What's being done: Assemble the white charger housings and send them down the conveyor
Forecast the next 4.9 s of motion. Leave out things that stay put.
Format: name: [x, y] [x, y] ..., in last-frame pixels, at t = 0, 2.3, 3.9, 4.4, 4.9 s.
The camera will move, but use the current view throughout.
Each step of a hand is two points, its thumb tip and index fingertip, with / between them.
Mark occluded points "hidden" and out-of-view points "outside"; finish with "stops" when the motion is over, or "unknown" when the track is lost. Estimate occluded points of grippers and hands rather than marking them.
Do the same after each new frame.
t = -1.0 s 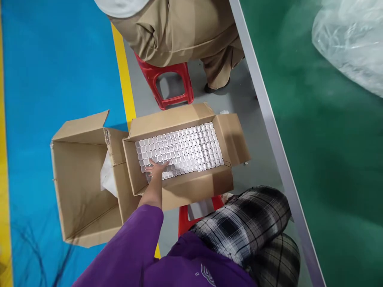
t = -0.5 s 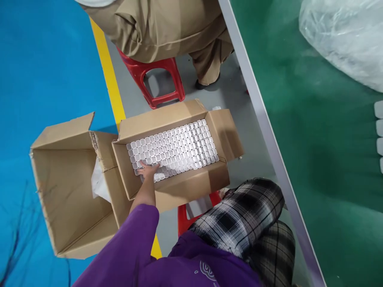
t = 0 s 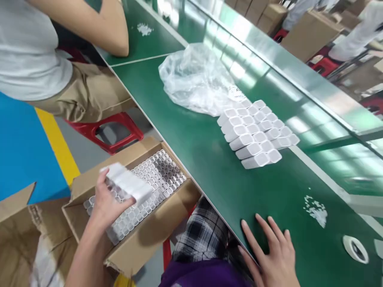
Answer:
row of white charger housings: hidden hidden [114, 217] [108, 221] [195, 167]
left hand: [135, 195]/[106, 168] [143, 189]/[118, 164] [121, 202]/[111, 205] [115, 211]/[103, 210] [194, 189]/[191, 140]

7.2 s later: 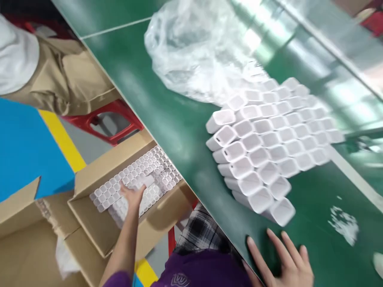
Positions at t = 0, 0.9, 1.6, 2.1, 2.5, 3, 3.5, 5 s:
row of white charger housings: [134, 186] [318, 250] [327, 205] [336, 197] stops
white charger housing: hidden outside [377, 286] [355, 274] outside outside outside outside
white charger housing: hidden [330, 180] [340, 174] stops
white charger housing: hidden outside [351, 242] [340, 232] stops
left hand: [146, 181]/[121, 178] outside [362, 257]/outside [343, 271]/[375, 270] outside outside outside outside

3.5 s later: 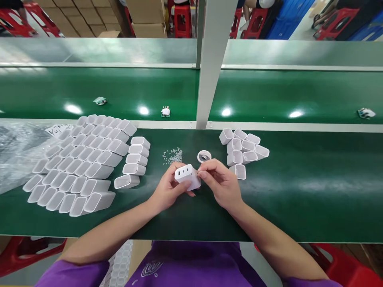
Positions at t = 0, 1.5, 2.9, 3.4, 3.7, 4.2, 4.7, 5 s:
white charger housing: [187, 177] [186, 176] [180, 182] [180, 182] [180, 181] [182, 175] [181, 175] [183, 181]
white ring-shaped pressing tool: [204, 157] [204, 157] [204, 157] [204, 157] [204, 157] [204, 157] [206, 157] [209, 174]
tiny clear plastic pin: [197, 173] [195, 173] [188, 180] [187, 178] [187, 178] hidden hidden hidden
left hand: [191, 181]/[188, 173] [195, 183]/[191, 159] [188, 178]/[187, 173] [187, 180]/[187, 175] [187, 178]/[186, 175] [183, 170]/[188, 166] [188, 176]/[187, 161] [189, 181]/[190, 168]
right hand: [201, 170]/[200, 174] [198, 174]/[194, 174] [187, 183]/[185, 177] [188, 183]/[185, 180] [188, 182]/[186, 180] [199, 167]/[196, 157] [210, 152]/[202, 158] [204, 166]/[201, 164]

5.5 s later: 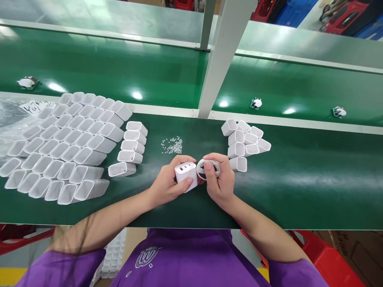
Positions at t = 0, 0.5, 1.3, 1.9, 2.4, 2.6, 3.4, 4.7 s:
white charger housing: [186, 175] [186, 179] [191, 172] [174, 85] [106, 89] stops
white charger housing: [136, 128] [136, 128] [136, 128] [136, 128] [136, 128] [134, 132] [171, 148] [185, 169]
white ring-shaped pressing tool: [208, 169] [205, 176] [204, 169] [201, 158] [203, 157] [204, 157] stops
left hand: [194, 178]/[194, 163] [193, 183]/[191, 170] [192, 175]/[190, 163] [168, 96]/[160, 72] [154, 110]/[144, 96] [144, 131]/[138, 122] [162, 149]/[171, 145] [192, 181]/[187, 162]
right hand: [207, 162]/[204, 159] [203, 171]/[198, 167] [200, 165]/[196, 163] [199, 156]/[195, 155] [195, 159]/[190, 156] [187, 160]/[183, 156] [181, 154]/[181, 156] [199, 168]/[192, 165]

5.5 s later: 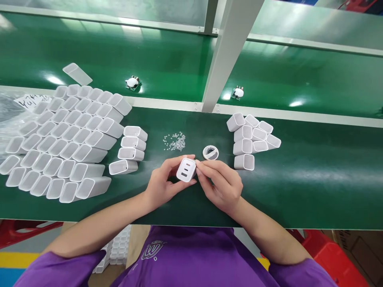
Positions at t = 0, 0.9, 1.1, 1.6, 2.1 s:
white charger housing: [187, 170] [176, 174] [177, 174] [176, 174] [177, 170]
tiny clear plastic pin: [196, 163] [186, 168] [186, 168] [184, 170] [184, 164]
left hand: [193, 181]/[187, 159] [186, 169]/[187, 163] [187, 169]/[187, 162] [184, 170]/[185, 164] [182, 165]/[185, 159]
right hand: [200, 170]/[191, 164] [187, 173]/[183, 167] [186, 174]/[183, 168] [187, 175]/[183, 170] [189, 171]/[182, 162]

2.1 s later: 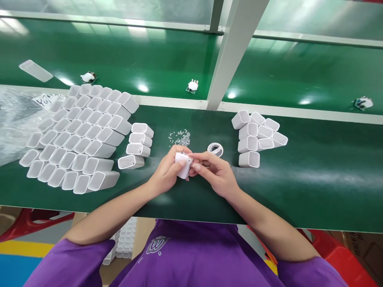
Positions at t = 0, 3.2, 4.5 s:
white charger housing: [183, 165] [100, 65] [100, 65]
white charger housing: [131, 162] [131, 162] [203, 162]
right hand: [195, 166]/[188, 157] [199, 166]/[203, 168] [222, 162]/[219, 165]

